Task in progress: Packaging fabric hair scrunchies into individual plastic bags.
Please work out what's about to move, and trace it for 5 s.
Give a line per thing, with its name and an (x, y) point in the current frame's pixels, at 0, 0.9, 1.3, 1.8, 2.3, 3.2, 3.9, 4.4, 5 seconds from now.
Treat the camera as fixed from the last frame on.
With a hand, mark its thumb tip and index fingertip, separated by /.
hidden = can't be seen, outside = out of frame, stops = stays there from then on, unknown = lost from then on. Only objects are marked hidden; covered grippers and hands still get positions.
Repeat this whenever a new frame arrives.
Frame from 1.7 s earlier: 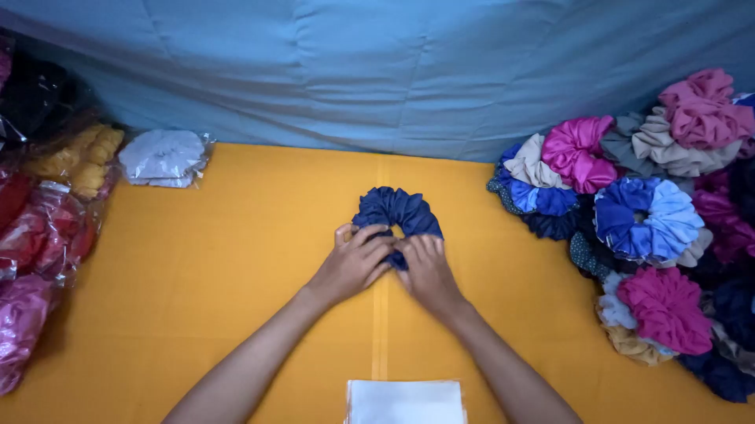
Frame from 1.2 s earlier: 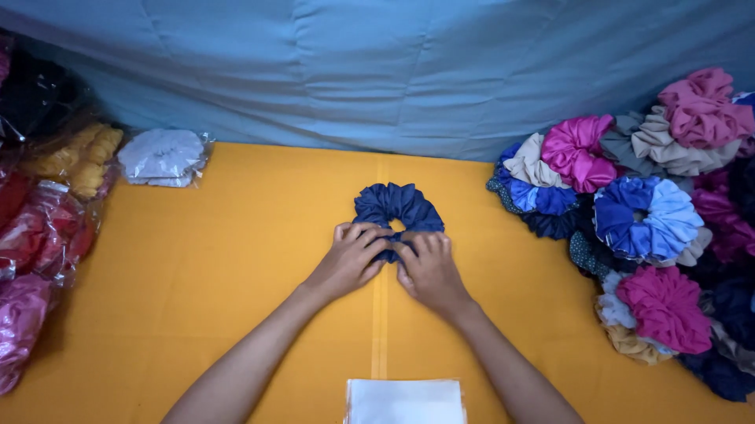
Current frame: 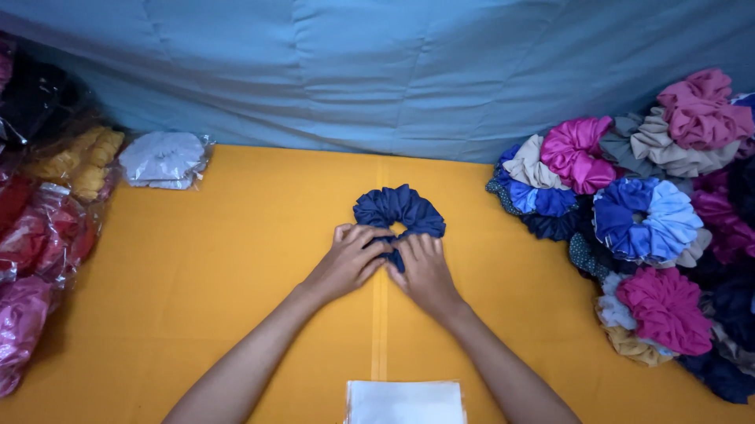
left hand: (385, 258)/(389, 253) (383, 256)/(386, 249) (380, 256)/(382, 249) (387, 255)/(391, 253) (381, 254)/(386, 251) (378, 258)/(387, 252) (384, 269)/(394, 246) (383, 269)/(385, 261) (389, 273)/(389, 251)
right hand: (391, 264)/(396, 251) (416, 263)/(417, 251) (406, 261)/(407, 260) (412, 257)/(405, 256) (408, 262)/(410, 262) (391, 270)/(397, 257) (393, 270)/(393, 256) (410, 274)/(403, 257) (389, 275)/(389, 260)

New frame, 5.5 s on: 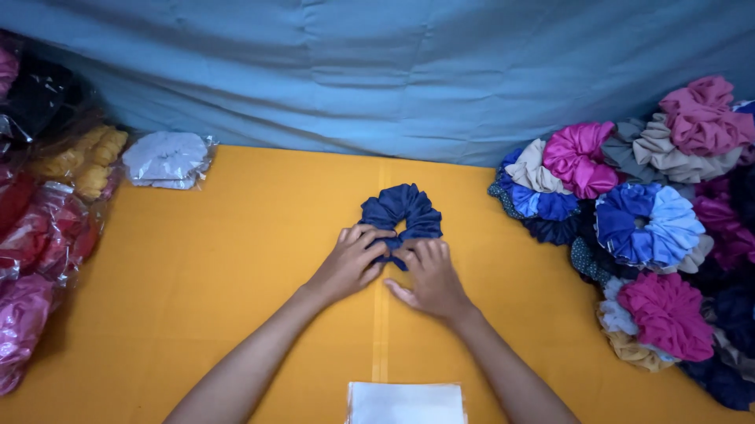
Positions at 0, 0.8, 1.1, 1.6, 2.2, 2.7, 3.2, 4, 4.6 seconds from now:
right hand: (390, 279)/(395, 255) (418, 257)/(417, 247) (396, 272)/(398, 254) (405, 266)/(406, 247) (421, 264)/(418, 253) (427, 260)/(422, 250) (430, 253)/(427, 250) (410, 272)/(403, 256) (387, 279)/(387, 251)

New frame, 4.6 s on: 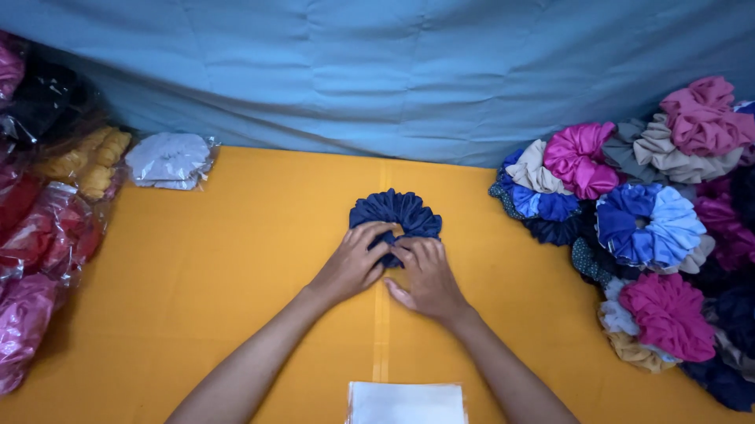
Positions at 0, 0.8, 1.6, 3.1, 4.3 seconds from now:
right hand: (390, 280)/(389, 252) (422, 254)/(418, 250) (426, 260)/(425, 258) (387, 281)/(393, 257) (408, 269)/(406, 255)

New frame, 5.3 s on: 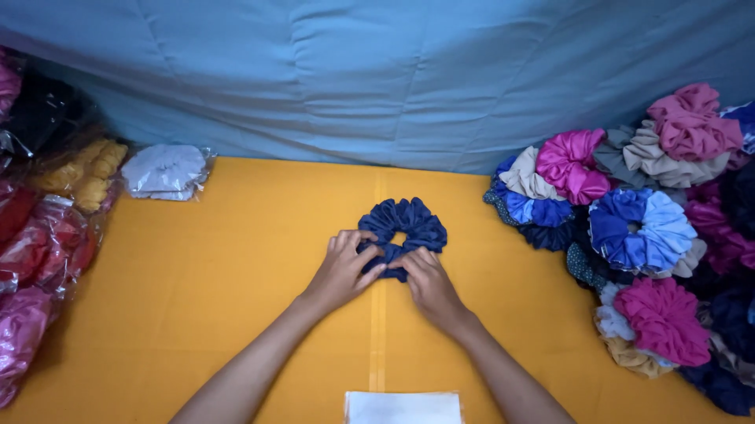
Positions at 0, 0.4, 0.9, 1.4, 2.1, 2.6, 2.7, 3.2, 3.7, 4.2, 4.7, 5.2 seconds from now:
navy blue scrunchie: (402, 234) (403, 240) (407, 262) (401, 260) (400, 254) (403, 256) (407, 258) (407, 258) (407, 258) (405, 259) (403, 261) (493, 257)
clear plastic bag: hidden hidden hidden hidden hidden hidden hidden hidden (405, 419) (410, 391) (379, 309) (400, 268)
left hand: (379, 268)/(380, 256) (391, 277)/(394, 265) (387, 264)/(385, 259) (391, 306)/(381, 280) (405, 318)/(409, 270) (400, 314)/(406, 286) (401, 333)/(400, 314) (378, 415)/(390, 381) (378, 401)/(385, 387) (374, 355)/(376, 363) (342, 263)/(353, 249) (362, 231)/(375, 218)
right hand: (410, 274)/(392, 270) (402, 268)/(395, 239) (428, 281)/(415, 268) (398, 292)/(396, 242) (418, 274)/(405, 243) (422, 292)/(415, 256) (432, 319)/(421, 297) (437, 407)/(446, 401) (431, 408)/(441, 401) (430, 258)/(384, 257) (402, 255)/(382, 247) (498, 251)/(486, 229)

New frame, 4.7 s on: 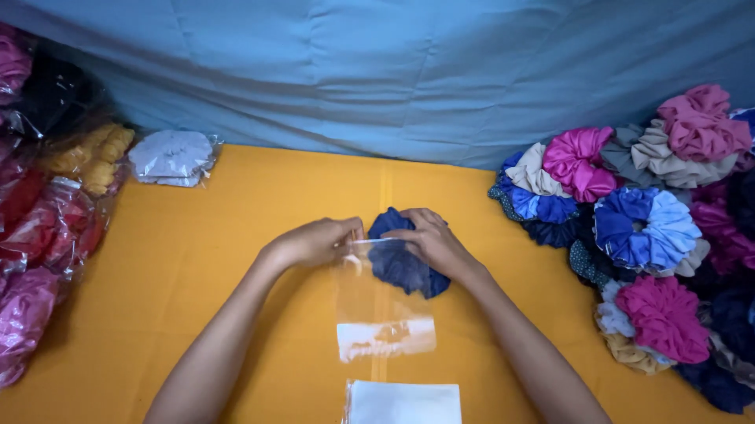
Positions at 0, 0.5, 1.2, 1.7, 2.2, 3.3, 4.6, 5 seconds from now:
navy blue scrunchie: (408, 253) (498, 251) (442, 298) (439, 309) (439, 317) (427, 312) (424, 277) (425, 279)
clear plastic bag: (385, 299) (405, 260) (406, 247) (404, 245) (404, 242) (411, 225) (422, 220) (426, 219)
left hand: (349, 252)/(360, 240) (369, 222)/(382, 210) (408, 294)/(404, 283) (400, 284)/(397, 284) (393, 282)/(395, 288) (389, 295)/(417, 258) (381, 269)/(388, 246) (383, 256)/(401, 246)
right hand: (408, 247)/(388, 238) (503, 245)/(492, 224) (449, 291)/(431, 272) (443, 300)/(423, 285) (441, 307)/(421, 295) (432, 297)/(414, 280) (430, 266)/(428, 240) (432, 269)/(418, 239)

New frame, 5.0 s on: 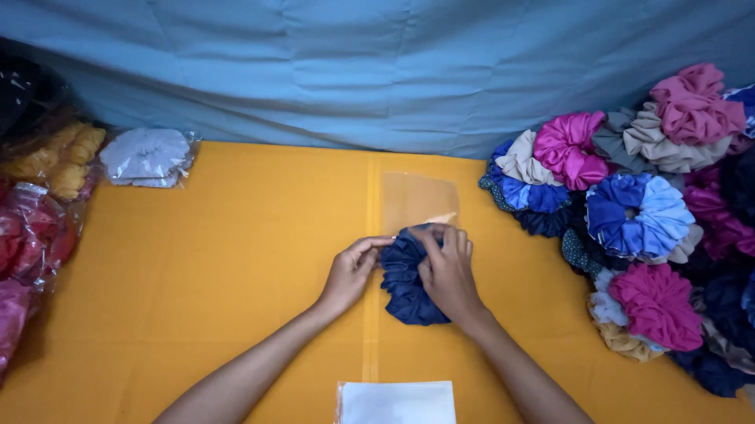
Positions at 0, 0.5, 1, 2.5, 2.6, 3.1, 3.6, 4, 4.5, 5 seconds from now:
navy blue scrunchie: (419, 273) (428, 268) (429, 261) (413, 253) (413, 254) (412, 247) (414, 249) (414, 250) (416, 251) (415, 244)
left hand: (375, 251)/(394, 240) (389, 264)/(396, 251) (385, 257)/(398, 244) (383, 258)/(374, 235) (382, 258)/(372, 234) (382, 256)/(374, 238) (385, 258)/(382, 241) (383, 257)/(384, 243) (384, 259)/(387, 238) (381, 256)/(390, 235)
right hand: (426, 263)/(411, 232) (403, 274)/(400, 257) (402, 264)/(398, 249) (435, 249)/(449, 221) (438, 259)/(448, 220) (432, 255)/(439, 221) (403, 278)/(393, 251) (410, 283)/(393, 253) (413, 284)/(396, 254) (394, 269)/(393, 236)

